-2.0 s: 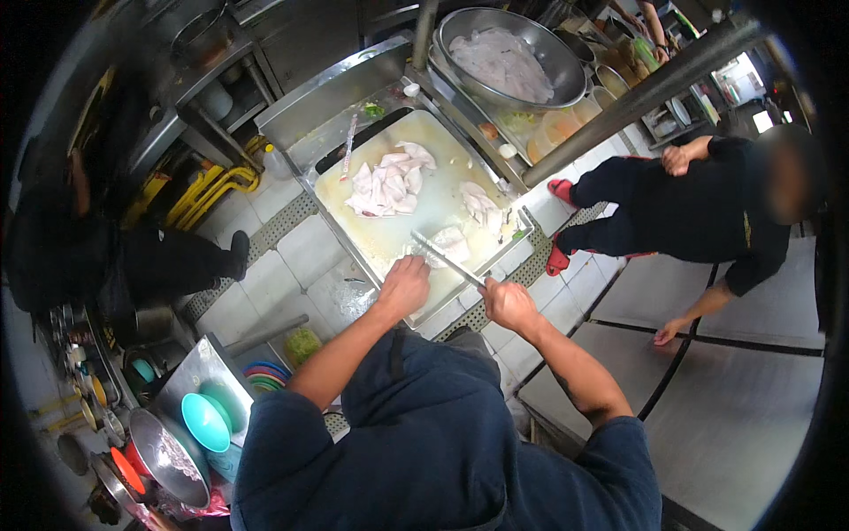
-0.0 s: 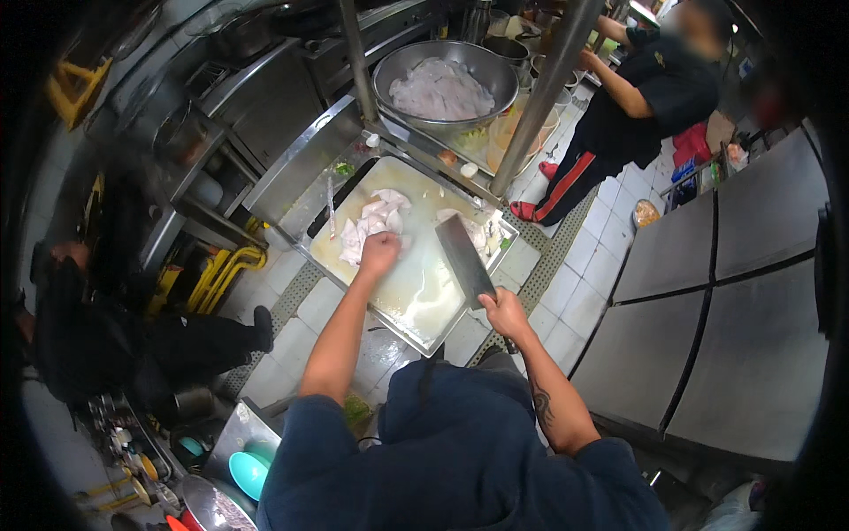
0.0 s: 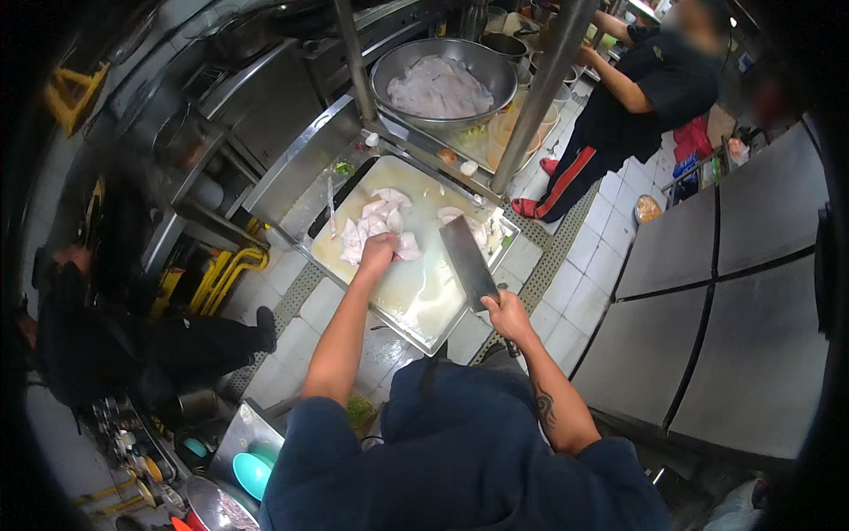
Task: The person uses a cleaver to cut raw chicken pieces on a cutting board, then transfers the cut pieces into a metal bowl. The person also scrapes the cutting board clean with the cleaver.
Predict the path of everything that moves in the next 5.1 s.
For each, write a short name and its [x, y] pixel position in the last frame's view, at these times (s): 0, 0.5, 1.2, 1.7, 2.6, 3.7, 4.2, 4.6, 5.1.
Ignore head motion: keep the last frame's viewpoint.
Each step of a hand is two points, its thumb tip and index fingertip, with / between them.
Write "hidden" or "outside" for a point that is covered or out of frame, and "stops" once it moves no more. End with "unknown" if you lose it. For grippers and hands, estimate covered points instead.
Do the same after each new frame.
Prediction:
steel cleaver: [470, 265] [483, 270] [462, 266] [458, 282] [479, 308] [489, 277] [489, 285] [440, 299] [457, 275]
raw chicken piece: [406, 247] [441, 268] [438, 269] [439, 268] [439, 272] hidden hidden hidden hidden
raw chicken piece: hidden hidden hidden hidden hidden [414, 257] [425, 280] stops
left hand: [402, 243]/[407, 244] [416, 275]/[413, 260] [422, 298]/[426, 288] [409, 293]/[413, 288] [409, 279]/[409, 275] [419, 257]/[422, 256] [427, 248]/[428, 245] [417, 318]/[424, 303] [422, 318]/[427, 300]
right hand: [485, 295]/[495, 302] [491, 306]/[499, 313] [498, 292]/[504, 291] [498, 296]/[506, 292] [519, 320]/[525, 316] [501, 312]/[507, 318] [501, 321]/[506, 328] [467, 324]/[477, 328] [491, 292]/[502, 291]

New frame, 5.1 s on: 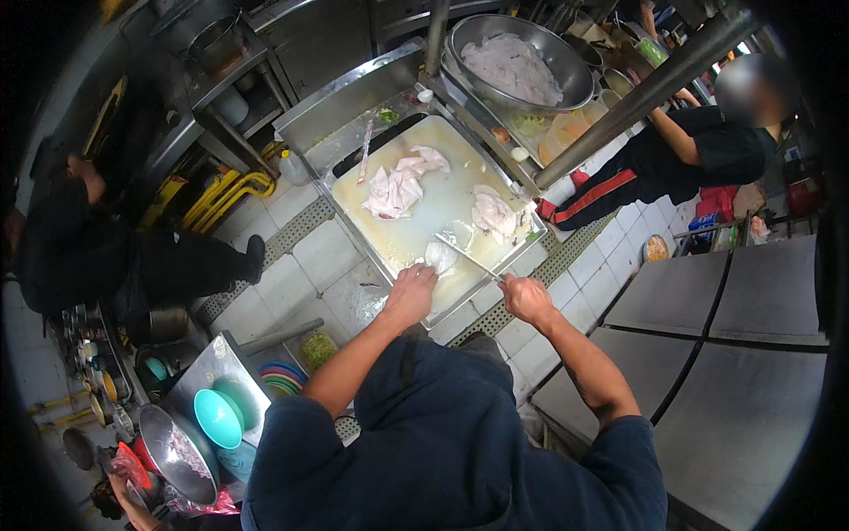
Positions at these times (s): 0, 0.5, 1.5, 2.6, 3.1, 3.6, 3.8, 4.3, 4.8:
steel cleaver: [471, 259] [459, 279] [473, 319] [487, 238] [487, 237] [481, 234] [490, 240] [484, 240] [456, 259]
raw chicken piece: [431, 158] [431, 158] [431, 158] [439, 171] [458, 175] [453, 169] [464, 175] [440, 241] [436, 251]
left hand: [425, 293]/[434, 276] [394, 272]/[399, 265] [416, 244]/[420, 244] [427, 144]/[424, 144] [458, 173]/[449, 170] [459, 161]/[446, 158] [460, 172]/[458, 174] [423, 266]/[431, 249] [415, 268]/[424, 250]
right hand: [501, 285]/[511, 286] [500, 298]/[509, 296] [485, 361]/[492, 364] [491, 279]/[496, 285] [492, 280]/[496, 286] [488, 282]/[493, 286] [491, 282]/[496, 287] [489, 282]/[494, 290] [480, 296]/[487, 301]

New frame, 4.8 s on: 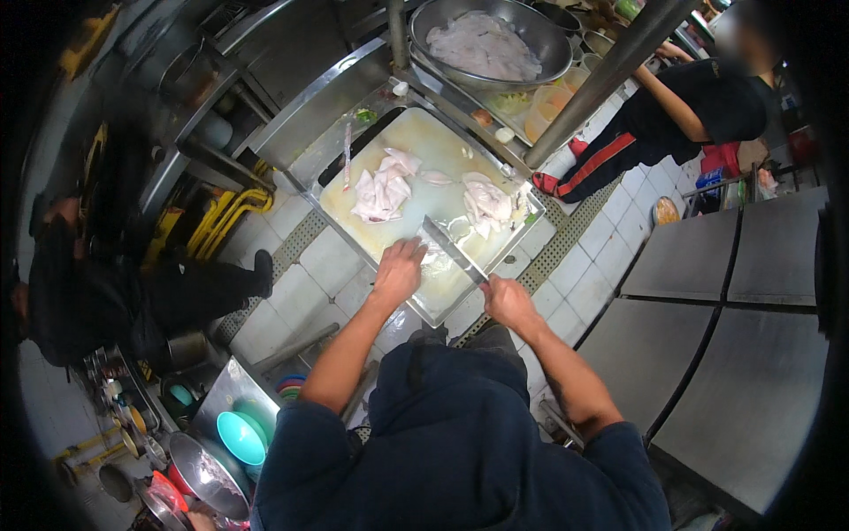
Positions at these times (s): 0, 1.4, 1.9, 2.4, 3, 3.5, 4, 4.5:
steel cleaver: [455, 252] [490, 277] [485, 217] [486, 220] [453, 244] [470, 245] [454, 232] [482, 280]
small raw chicken piece: [435, 178] [435, 178] [434, 176] [443, 231] [434, 239] [428, 245] [439, 238] [443, 232]
left hand: [415, 266]/[423, 248] [409, 254]/[414, 246] [427, 184]/[431, 177] [426, 231]/[437, 226] [419, 265]/[432, 246] [415, 265]/[420, 256] [420, 247]/[429, 235] [417, 249]/[426, 238]
right hand: [484, 288]/[492, 291] [518, 311]/[527, 311] [496, 254]/[502, 258] [497, 257]/[502, 261] [484, 286]/[488, 287] [518, 263]/[517, 258] [486, 266]/[493, 267] [506, 321]/[512, 321]

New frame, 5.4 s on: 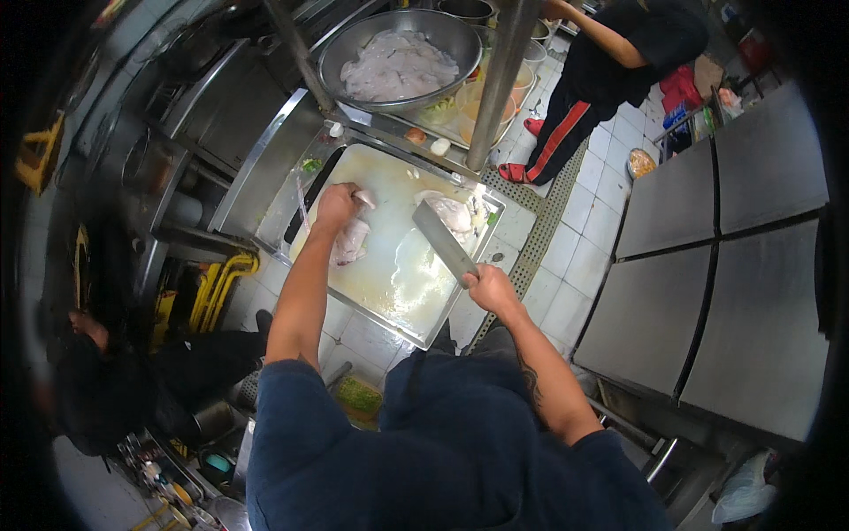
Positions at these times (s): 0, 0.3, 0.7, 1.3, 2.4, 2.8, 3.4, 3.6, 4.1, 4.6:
steel cleaver: [447, 243] [449, 244] [427, 256] [426, 241] [402, 248] [444, 288] [450, 243] [456, 246] stops
raw chicken piece: [363, 199] [396, 236] [396, 250] [400, 250] [406, 248] [404, 245] hidden hidden hidden hidden
raw chicken piece: hidden hidden hidden hidden hidden hidden [351, 200] [372, 197] [408, 249] [423, 257]
left hand: [361, 199]/[358, 195] [387, 248]/[387, 231] [375, 276]/[379, 254] [382, 272]/[382, 256] [383, 261]/[387, 253] [378, 253]/[380, 250] [355, 206]/[353, 206] [372, 201]/[369, 203] [404, 236]/[414, 238] [420, 264]/[415, 257]
right hand: [468, 277]/[475, 278] [468, 277]/[476, 279] [451, 292]/[460, 298] [463, 265]/[472, 261] [445, 276]/[449, 272] [478, 320]/[488, 320] [469, 279]/[479, 281] [473, 282]/[482, 283] stops

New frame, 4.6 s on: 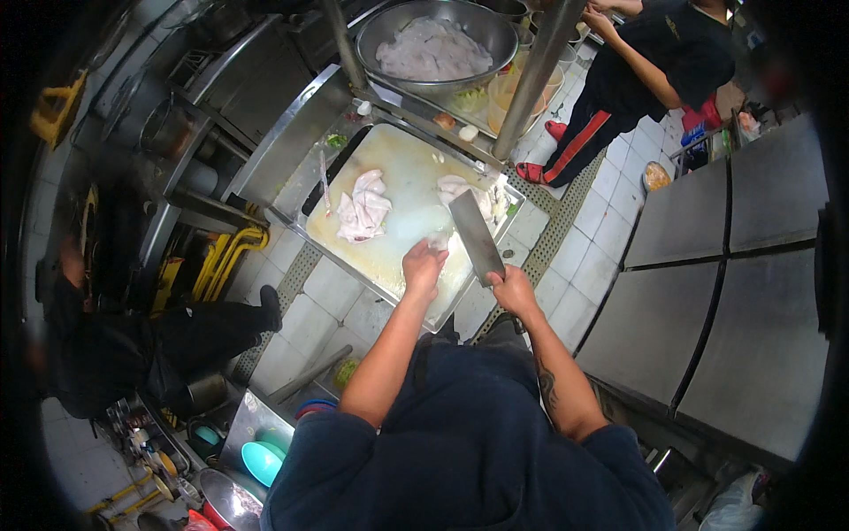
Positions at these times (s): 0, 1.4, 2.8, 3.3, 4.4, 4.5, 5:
steel cleaver: [476, 236] [455, 286] [476, 231] [476, 230] [445, 246] [447, 239] [446, 258]
raw chicken piece: [438, 242] [435, 265] hidden hidden hidden hidden hidden
raw chicken piece: hidden hidden [415, 217] [429, 226] [428, 249] stops
left hand: [435, 248]/[429, 242] [390, 286]/[391, 281] [417, 221]/[423, 199] [427, 231]/[433, 216] [414, 291]/[418, 266] [415, 289]/[418, 265] [424, 290]/[425, 272]
right hand: [490, 274]/[497, 277] [505, 299]/[508, 293] [493, 261]/[502, 267] [495, 264]/[503, 268] [476, 273]/[486, 275] [479, 267]/[489, 267] [487, 273]/[499, 270]

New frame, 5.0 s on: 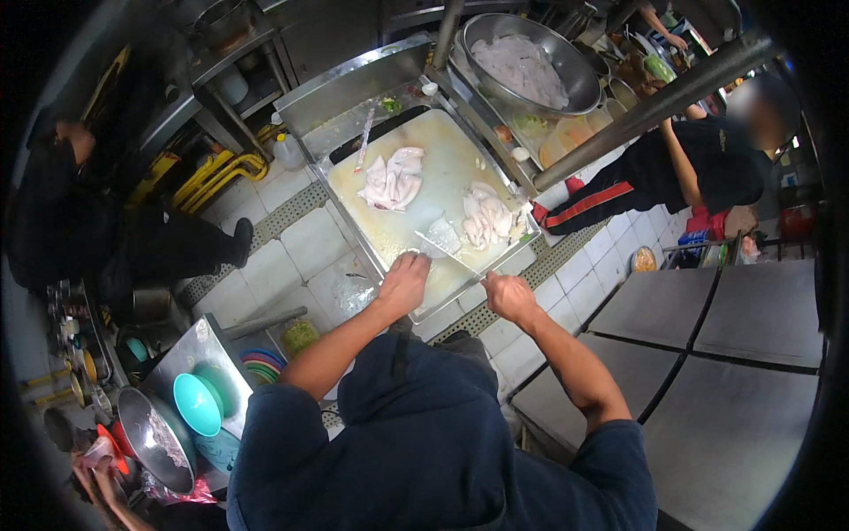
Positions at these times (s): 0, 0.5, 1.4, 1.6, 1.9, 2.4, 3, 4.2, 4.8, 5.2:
steel cleaver: [451, 256] [448, 234] [480, 230] [478, 230] [481, 227] [481, 228] [439, 246] [441, 238] [444, 243] [477, 236]
raw chicken piece: hidden hidden [391, 152] [403, 155] [420, 163] [437, 230] [437, 230] [437, 232] hidden hidden
left hand: [419, 278]/[427, 262] [424, 249]/[427, 246] [399, 163]/[401, 154] [402, 157]/[399, 152] [421, 157]/[425, 162] [418, 206]/[413, 193] [407, 252]/[416, 238] [411, 248]/[419, 235] [393, 199]/[396, 197] [404, 166]/[400, 163]
right hand: [484, 284]/[495, 286] [469, 272]/[477, 274] [492, 270]/[498, 275] [488, 269]/[493, 273] [486, 268]/[491, 275] [488, 267]/[493, 274] [449, 288]/[455, 296] [480, 271]/[481, 268] [458, 283]/[464, 287] [482, 275]/[487, 280]

